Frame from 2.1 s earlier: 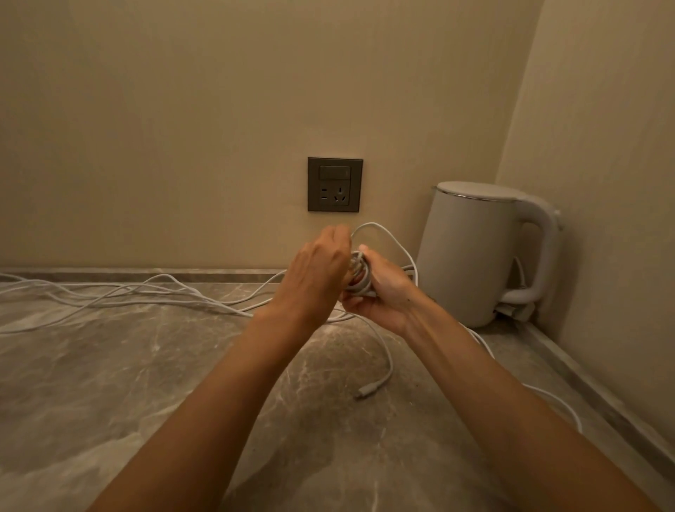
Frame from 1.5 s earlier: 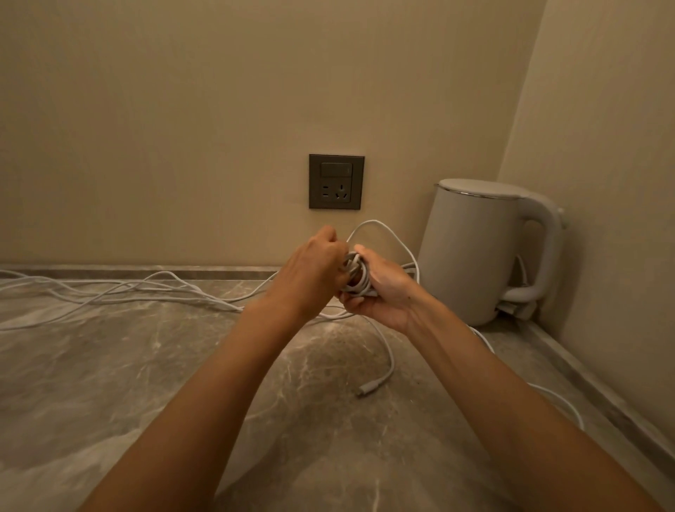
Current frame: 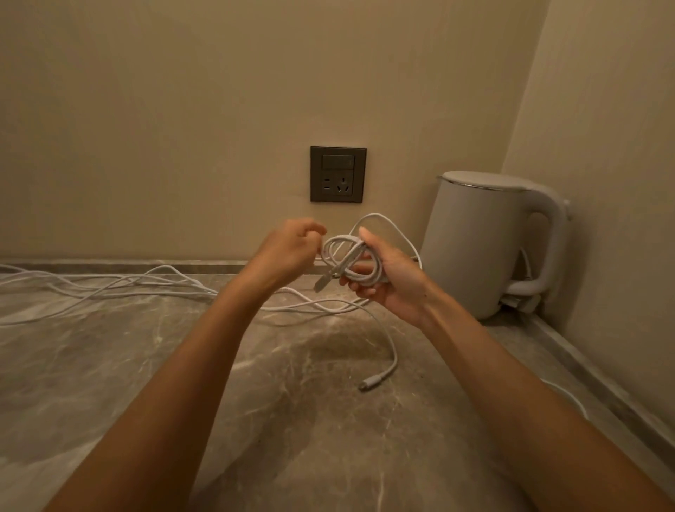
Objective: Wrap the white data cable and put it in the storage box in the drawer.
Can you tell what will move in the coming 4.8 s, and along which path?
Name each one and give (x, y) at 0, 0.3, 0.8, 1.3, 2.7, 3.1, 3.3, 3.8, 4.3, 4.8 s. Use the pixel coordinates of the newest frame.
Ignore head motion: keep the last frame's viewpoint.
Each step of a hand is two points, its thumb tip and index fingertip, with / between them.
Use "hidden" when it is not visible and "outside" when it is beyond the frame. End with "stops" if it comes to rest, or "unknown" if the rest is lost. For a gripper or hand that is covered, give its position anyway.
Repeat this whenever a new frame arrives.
white data cable (first): (349, 260) (327, 262) (345, 284) (341, 271) hidden hidden hidden hidden hidden hidden
left hand: (319, 232)/(331, 235) (311, 248)/(313, 263) (326, 280)/(328, 271) (328, 263)/(329, 265) outside unknown
right hand: (357, 229)/(339, 258) (360, 245)/(347, 259) (363, 285)/(355, 286) (351, 270)/(337, 283) (3, 351)/(12, 370) unknown

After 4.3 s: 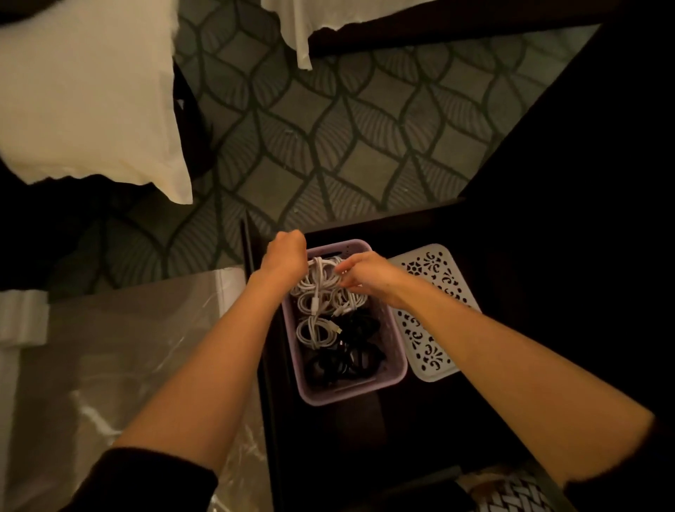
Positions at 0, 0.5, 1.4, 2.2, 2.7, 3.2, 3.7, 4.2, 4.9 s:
white data cable (first): (319, 278) (317, 277) (308, 283) (383, 331) hidden hidden hidden hidden hidden
left hand: (303, 262)/(302, 256) (287, 252)/(291, 251) (291, 267)/(283, 256) outside unknown
right hand: (348, 281)/(333, 277) (334, 281)/(319, 273) (332, 284)/(317, 269) outside unknown

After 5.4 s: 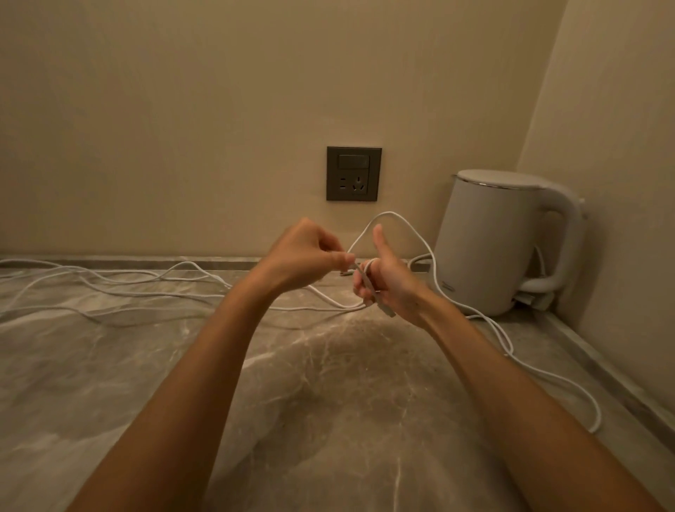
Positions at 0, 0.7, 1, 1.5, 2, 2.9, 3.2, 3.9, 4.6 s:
white data cable (second): (362, 274) (370, 277) (389, 286) (373, 275) (361, 280) (396, 264) (377, 273) (365, 279) (367, 284)
left hand: (359, 256)/(353, 268) (365, 278)/(367, 296) (386, 312)/(382, 324) (367, 286)/(362, 290) (353, 241)/(340, 239) (379, 313)/(371, 325) (362, 274)/(355, 290) (355, 243)/(348, 260) (372, 238)/(366, 269)
right hand: (376, 225)/(353, 288) (419, 208)/(407, 251) (425, 220)/(409, 252) (381, 220)/(358, 284) (367, 225)/(356, 292) (424, 219)/(397, 241) (385, 219)/(358, 274) (371, 215)/(357, 279) (393, 210)/(383, 267)

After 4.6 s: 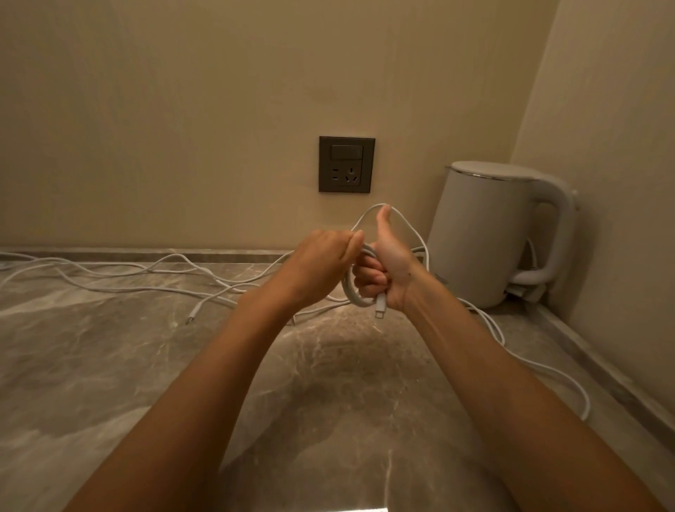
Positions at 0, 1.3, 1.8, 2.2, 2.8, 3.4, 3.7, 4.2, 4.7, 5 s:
white data cable (second): (360, 277) (333, 241) (369, 216) (360, 241) (341, 283) (362, 221) (359, 223) (346, 311) (350, 256) (363, 223)
left hand: (364, 229)/(358, 261) (319, 195)/(319, 214) (352, 235)/(351, 256) (339, 262)/(331, 288) (341, 237)/(334, 262) (357, 240)/(352, 266) (351, 249)/(345, 274) (337, 271)/(325, 294) (338, 230)/(334, 254) (346, 237)/(344, 262)
right hand: (386, 201)/(376, 259) (351, 226)/(344, 247) (391, 203)/(386, 211) (370, 217)/(376, 223) (338, 262)/(340, 276) (378, 207)/(374, 209) (374, 208)/(374, 211) (337, 288)/(352, 298) (352, 243)/(345, 254) (378, 212)/(371, 211)

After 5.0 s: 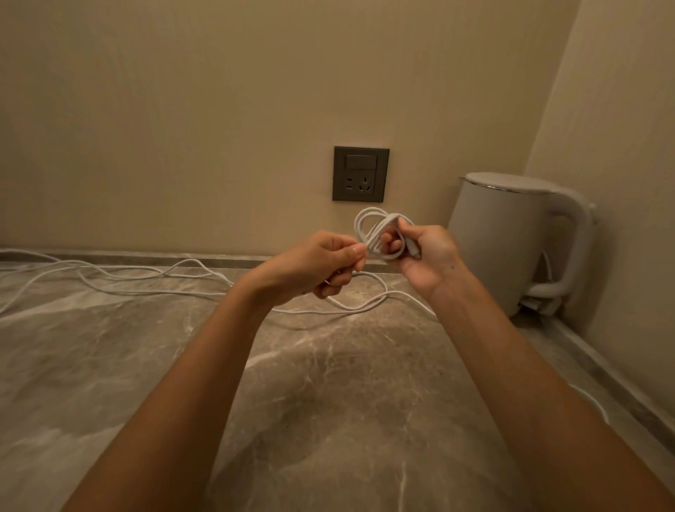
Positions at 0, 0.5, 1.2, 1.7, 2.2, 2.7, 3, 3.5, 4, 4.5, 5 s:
white data cable (second): (379, 233) (383, 229) (363, 243) (371, 243) (377, 250) (372, 248) (364, 261) (363, 265) (357, 261) (360, 252) (342, 259)
left hand: (362, 247)/(359, 271) (366, 253)/(374, 261) (374, 227)/(365, 241) (348, 241)/(357, 238) (368, 239)/(373, 239) (363, 258)/(362, 246) (362, 245)/(361, 242) (360, 268)/(361, 250) (333, 246)/(338, 239) (325, 257)/(333, 259) (345, 255)/(338, 240)
right hand: (392, 222)/(386, 222) (394, 218)/(383, 217) (372, 214)/(336, 244) (384, 217)/(351, 249) (376, 223)/(348, 232) (380, 224)/(354, 242) (368, 230)/(347, 252) (365, 238)/(349, 263) (367, 242)/(349, 264) (374, 235)/(349, 259) (363, 243)/(343, 265)

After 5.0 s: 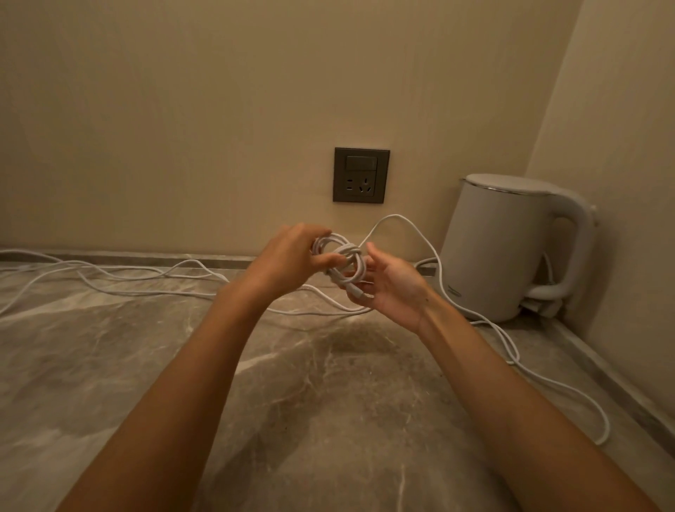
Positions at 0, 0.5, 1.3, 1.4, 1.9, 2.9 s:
white data cable (second): (342, 260) (355, 266) (279, 285) (236, 297) outside hidden
left hand: (345, 256)/(338, 241) (351, 263)/(351, 231) (262, 265)/(257, 290) (220, 279)/(220, 296) outside unknown
right hand: (363, 244)/(343, 266) (363, 247)/(348, 257) (293, 280)/(286, 274) (252, 291)/(249, 285) outside unknown

